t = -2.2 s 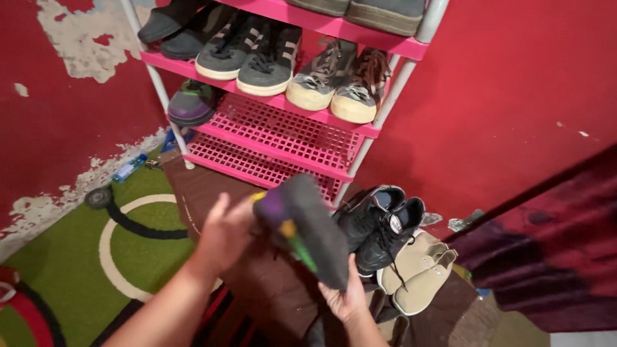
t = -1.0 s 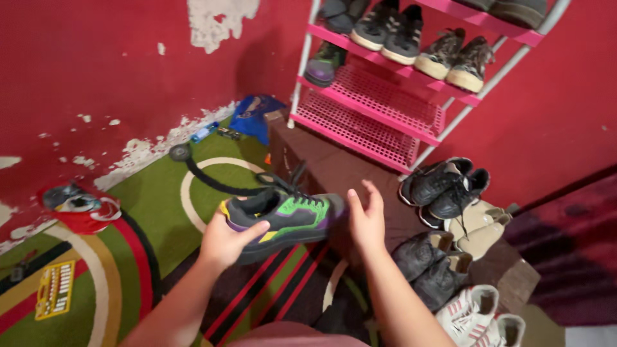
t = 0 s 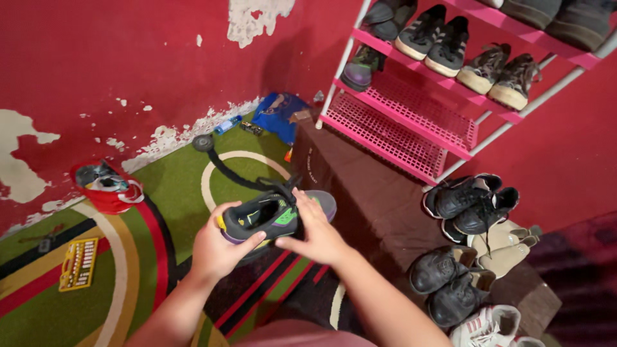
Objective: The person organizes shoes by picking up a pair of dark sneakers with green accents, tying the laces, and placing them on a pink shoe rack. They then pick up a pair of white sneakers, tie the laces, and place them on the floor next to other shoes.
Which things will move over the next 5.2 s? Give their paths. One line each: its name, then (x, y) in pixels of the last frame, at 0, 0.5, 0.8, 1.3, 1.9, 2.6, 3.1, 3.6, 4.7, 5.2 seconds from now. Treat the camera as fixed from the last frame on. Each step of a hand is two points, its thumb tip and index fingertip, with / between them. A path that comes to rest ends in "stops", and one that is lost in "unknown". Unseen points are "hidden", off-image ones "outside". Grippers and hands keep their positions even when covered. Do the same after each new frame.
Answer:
dark sneaker with green and purple accents: (276, 218) (345, 159) (371, 149) (392, 152) (379, 144) (369, 146) (366, 154) (366, 151) (368, 154) (372, 149)
left hand: (263, 235)/(238, 204) (339, 173)/(328, 142) (366, 160)/(363, 130) (389, 154)/(391, 129) (366, 140)/(374, 121) (370, 143)/(370, 128) (376, 148)/(356, 142) (371, 151)/(361, 153) (365, 159)/(360, 160) (374, 153)/(371, 155)
right hand: (279, 245)/(294, 191) (351, 166)/(358, 150) (372, 149)/(376, 145) (416, 155)/(408, 161) (405, 165)/(403, 166) (382, 171)/(383, 173) (383, 198)/(381, 199) (365, 160)/(366, 161) (384, 151)/(381, 155) (381, 150)/(385, 158)

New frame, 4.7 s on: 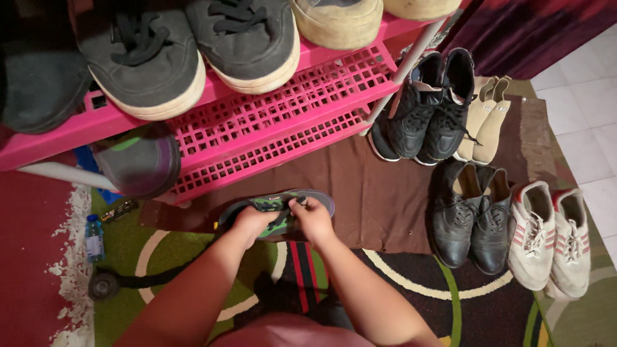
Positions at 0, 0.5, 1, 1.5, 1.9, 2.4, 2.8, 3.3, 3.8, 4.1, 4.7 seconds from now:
dark sneaker with green and purple accents: (277, 213) (276, 212) (276, 215) (299, 247) (307, 277) (309, 292) (315, 246) (234, 199) (176, 191) (160, 188) (146, 175)
left hand: (279, 214)/(273, 213) (284, 215)/(280, 209) (282, 216)/(273, 206) (298, 221)/(292, 203) (305, 234)/(298, 223) (300, 244)/(283, 227) (302, 201)/(289, 169) (179, 179)/(141, 152) (169, 208)/(125, 171) stops
right hand: (291, 202)/(292, 207) (287, 205)/(299, 203) (352, 176)/(384, 149) (381, 180)/(416, 132) (351, 207)/(360, 159) (341, 237)/(326, 195) (347, 193)/(329, 177) (296, 168)/(282, 162) (248, 161)/(266, 151) (243, 176)/(261, 155) (226, 155)/(233, 138)

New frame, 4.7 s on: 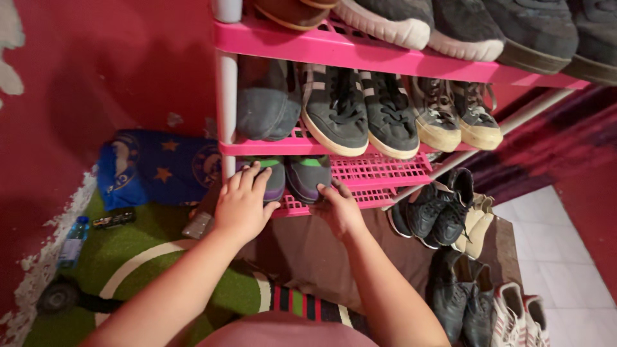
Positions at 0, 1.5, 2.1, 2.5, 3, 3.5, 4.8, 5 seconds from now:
dark sneaker with green and purple accents: (308, 177) (379, 203) hidden hidden hidden hidden hidden hidden
white sneaker with red stripes: (509, 316) (509, 316) (509, 316) (509, 316) (509, 316) outside (569, 328) (556, 321)
white sneaker with red stripes: (536, 323) (536, 323) (536, 323) (536, 323) (536, 323) outside (513, 330) (496, 321)
left hand: (277, 206)/(267, 169) outside/(439, 333) outside outside outside/(537, 333) outside/(523, 340) (512, 319)/(510, 305) (499, 314)/(497, 302)
right hand: (323, 187)/(324, 178) outside outside outside outside outside (542, 333)/(542, 327) (521, 320)/(521, 315)

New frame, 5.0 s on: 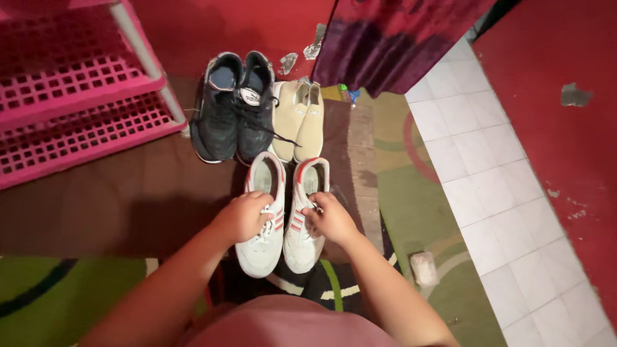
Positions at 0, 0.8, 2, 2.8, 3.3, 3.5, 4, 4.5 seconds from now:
white sneaker with red stripes: (261, 215) (236, 196) (256, 205) (256, 205) (256, 205) (256, 205) (229, 191) (202, 185)
white sneaker with red stripes: (307, 215) (301, 207) (310, 216) (312, 216) (313, 217) (309, 216) (293, 204) (286, 209)
left hand: (270, 216)/(270, 203) (246, 208)/(249, 198) (313, 209)/(312, 203) (307, 227)/(308, 206) (302, 191)/(298, 193) (279, 168)/(275, 160) (220, 172)/(205, 186) (174, 179)/(187, 177)
right hand: (303, 211)/(309, 204) (304, 213)/(312, 205) (321, 218)/(322, 207) (335, 218)/(334, 222) (389, 199)/(390, 190) (356, 198)/(352, 192) (280, 192)/(283, 205) (232, 191)/(234, 189)

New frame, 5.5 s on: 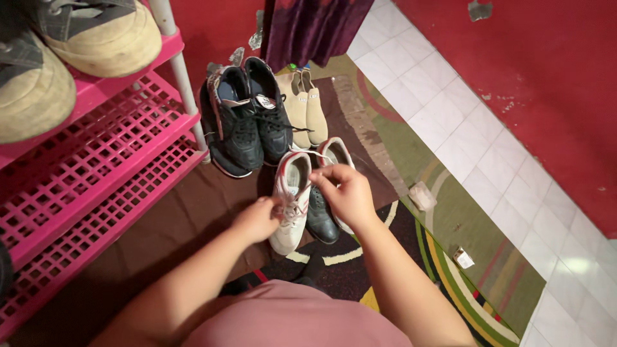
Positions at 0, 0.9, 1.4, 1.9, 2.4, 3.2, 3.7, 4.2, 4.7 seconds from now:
white sneaker with red stripes: (291, 202) (300, 202) (305, 210) (297, 225) (296, 223) (297, 219) (293, 225) (291, 255) (304, 253)
left hand: (280, 217)/(282, 205) (272, 200)/(269, 198) (269, 205)/(269, 201) (285, 208)/(288, 206) (265, 213)/(267, 209) (295, 220)/(290, 212) (283, 189)/(287, 195) (277, 203)/(276, 189) (291, 219)/(289, 215)
right hand: (314, 179)/(317, 176) (297, 212)/(293, 201) (308, 213)/(306, 214) (303, 225)/(300, 218) (287, 225)/(286, 219) (358, 217)/(348, 219) (338, 200)/(333, 198) (299, 213)/(296, 207) (297, 221)/(296, 214)

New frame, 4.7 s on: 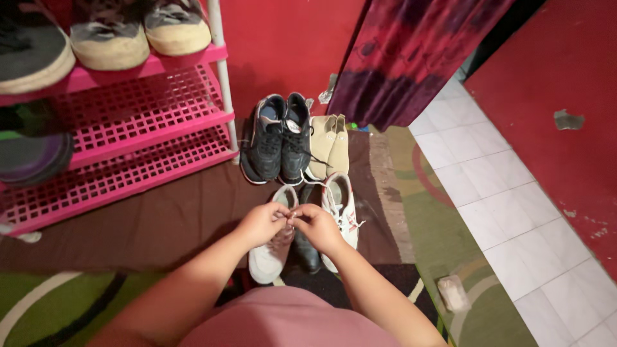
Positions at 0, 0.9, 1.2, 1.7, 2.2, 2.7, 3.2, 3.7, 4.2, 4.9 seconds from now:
white sneaker with red stripes: (274, 234) (276, 234) (277, 233) (290, 230) (296, 226) (302, 230) (295, 229) (293, 231) (295, 227) (300, 225)
left hand: (288, 221)/(288, 218) (282, 231)/(282, 239) (277, 230)/(280, 236) (236, 197)/(237, 198) (272, 218)/(272, 211) (291, 227)/(289, 226) (290, 224)/(291, 226) (294, 224)/(296, 228) (294, 228)/(293, 221) (298, 225)/(297, 221)
right hand: (290, 221)/(292, 216) (288, 237)/(284, 238) (289, 234)/(286, 232) (359, 247)/(360, 244) (323, 231)/(326, 229) (315, 232)/(319, 235) (313, 229)/(311, 232) (302, 227)/(300, 225) (295, 233)/(295, 227) (302, 227)/(303, 225)

